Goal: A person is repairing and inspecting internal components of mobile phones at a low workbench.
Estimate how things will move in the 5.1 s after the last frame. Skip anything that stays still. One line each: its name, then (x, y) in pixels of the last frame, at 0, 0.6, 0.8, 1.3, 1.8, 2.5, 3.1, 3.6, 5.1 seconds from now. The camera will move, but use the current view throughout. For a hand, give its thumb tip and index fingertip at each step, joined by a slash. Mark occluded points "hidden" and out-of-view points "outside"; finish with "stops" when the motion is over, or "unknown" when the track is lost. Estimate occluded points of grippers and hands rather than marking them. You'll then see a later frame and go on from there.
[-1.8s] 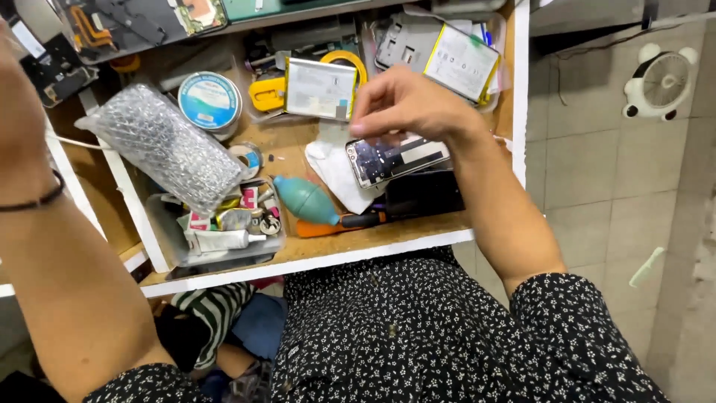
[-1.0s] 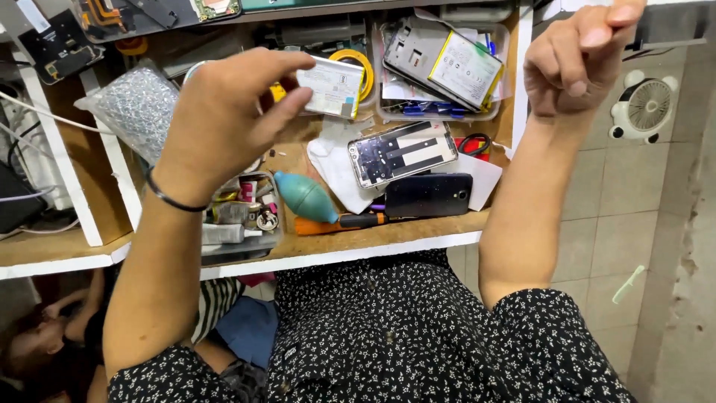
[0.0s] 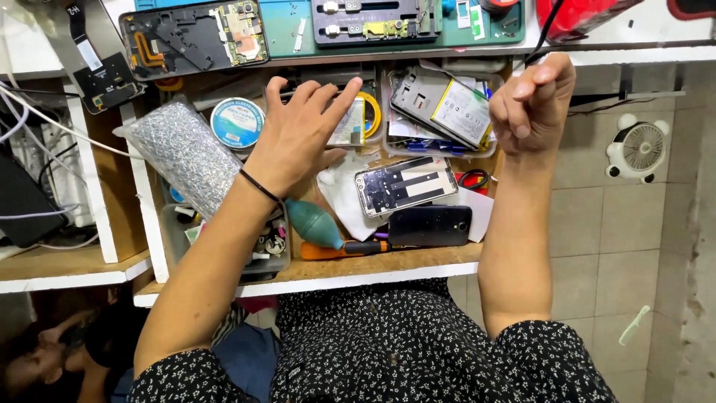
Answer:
purple and green toothbrush: (380, 235) (380, 235) (380, 235) (380, 235) (380, 235) (365, 241) (350, 247) (255, 200) outside
tiny phone component: hidden (392, 95) (400, 95) (427, 76) hidden hidden hidden hidden hidden
left hand: (343, 155)/(356, 78) (402, 113)/(399, 73) (395, 104)/(402, 97) (416, 98)/(431, 81) (285, 155)/(296, 135) (379, 235)/(370, 237) (337, 249)/(312, 243) (297, 164)/(314, 154) outside/(120, 400)
right hand: (558, 92)/(547, 83) (396, 97)/(398, 78) (404, 96)/(405, 72) (432, 88)/(438, 76) (474, 67)/(472, 66) (424, 81)/(426, 74) (426, 83)/(425, 73) (384, 113)/(381, 101) (365, 105)/(368, 101)

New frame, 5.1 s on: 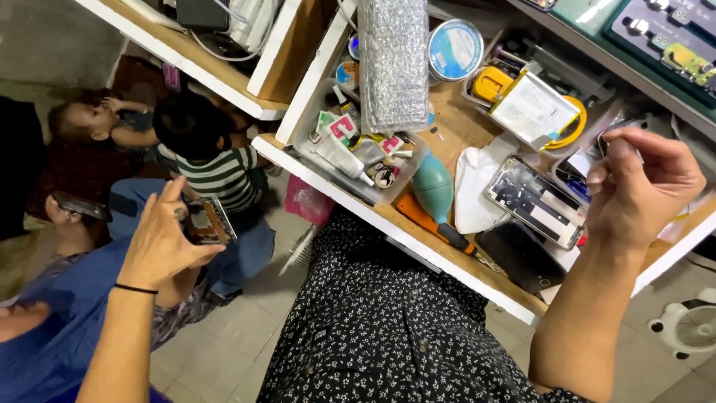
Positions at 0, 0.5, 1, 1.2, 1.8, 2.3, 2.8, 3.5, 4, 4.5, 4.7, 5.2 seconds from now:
purple and green toothbrush: (179, 210) (163, 166) (603, 115) (649, 98) (700, 208) outside (699, 204) (688, 195) (690, 207) (714, 175) outside outside
phone frame with orange flex cable: (208, 222) (228, 167) (638, 149) outside stops
tiny phone component: hidden hidden outside (715, 165) (662, 168) (675, 168) (683, 169) (673, 160) (675, 166) (654, 184) (653, 179) (639, 181)
left hand: (218, 251)/(184, 213) (227, 193)/(191, 132) (518, 158)/(572, 109) (625, 145)/(598, 99) (639, 209)/(652, 197) (654, 198)/(676, 182) (643, 204)/(662, 191) (633, 193)/(647, 182) (626, 205)/(645, 194) (672, 207)/(686, 175) (692, 212)/(710, 183) (667, 215)/(676, 169)
right hand: (626, 141)/(636, 140) (714, 181)/outside outside outside (669, 175)/(686, 166) (675, 179)/(694, 174) (691, 173)/(705, 170) (668, 170)/(686, 163) (680, 174)/(698, 167) (644, 183)/(664, 176) (636, 179)/(639, 172) (603, 194)/(620, 184)

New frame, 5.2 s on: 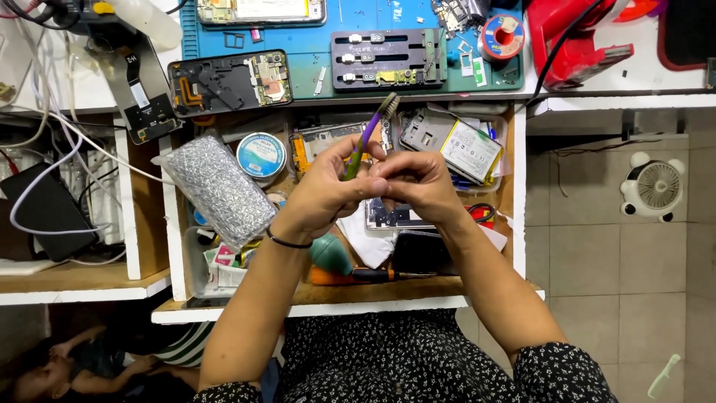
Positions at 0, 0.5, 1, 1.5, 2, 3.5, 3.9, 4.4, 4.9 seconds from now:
purple and green toothbrush: (362, 143) (360, 170) (351, 167) (335, 153) (350, 137) (347, 167) (347, 155) (358, 148) (358, 149)
tiny phone component: (375, 170) (388, 152) (386, 148) (378, 154) (373, 156) (389, 142) (381, 153) (375, 157) (374, 156)
left hand: (386, 186)/(380, 152) (355, 181)/(364, 160) (348, 179)/(351, 161) (337, 165)/(346, 148) (374, 157)/(366, 146) (344, 180)/(342, 163) (350, 168)/(357, 154) (375, 157)/(376, 153) (381, 161)/(379, 148)
right hand: (376, 187)/(379, 175) (393, 142)/(389, 142) (396, 143)/(393, 142) (385, 151)/(382, 150) (384, 158)/(376, 160) (400, 139)/(393, 139) (390, 146)/(383, 148) (382, 157)/(371, 163) (383, 155)/(371, 163)

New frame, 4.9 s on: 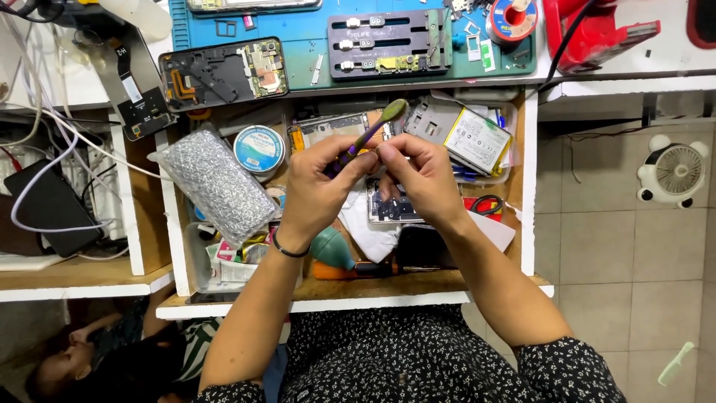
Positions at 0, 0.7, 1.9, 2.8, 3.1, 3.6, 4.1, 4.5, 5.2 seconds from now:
purple and green toothbrush: (358, 143) (362, 171) (367, 153) (359, 162) (364, 164) (368, 212) (371, 217) (371, 216) (410, 259)
tiny phone component: (376, 150) (395, 142) (378, 157) (396, 138) (401, 140) (405, 127) (393, 36) hidden hidden
left hand: (383, 156)/(380, 143) (357, 185)/(363, 173) (396, 170)/(388, 152) (357, 180)/(367, 152) (362, 179)/(371, 159) (354, 219)/(355, 217) (343, 224)/(339, 220) (338, 223)/(334, 221) (377, 267)/(380, 260)
right hand: (386, 149)/(374, 156) (395, 139)/(380, 142) (385, 150)/(387, 175) (396, 138)/(382, 146) (401, 138)/(388, 148) (409, 125)/(403, 132) (397, 29)/(405, 36) (401, 35)/(400, 42) (503, 74)/(487, 60)

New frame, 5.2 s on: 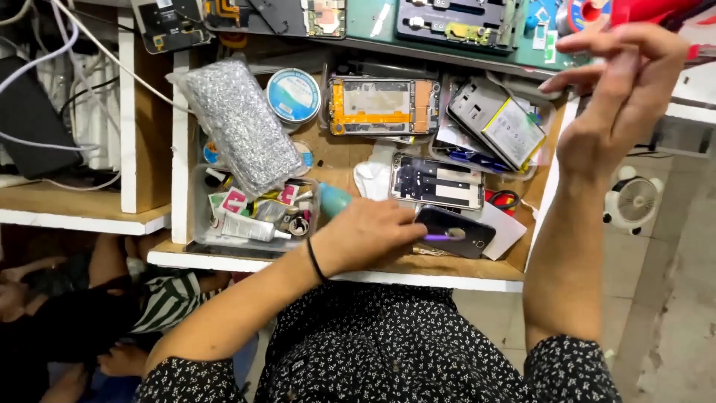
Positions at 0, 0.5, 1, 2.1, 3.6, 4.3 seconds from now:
bubble wrap package: (239, 125) (222, 107) (231, 150) (240, 187) stops
left hand: (408, 236)/(414, 230) (324, 139)/(311, 95) (286, 163)/(264, 107) (396, 211)/(398, 201) (492, 125)/(513, 115) (496, 113)/(491, 118)
right hand: (631, 50)/(621, 32) (547, 137)/(614, 99) (559, 135)/(626, 100) (681, 136)/outside (514, 112)/(501, 94) (497, 111)/(493, 106)

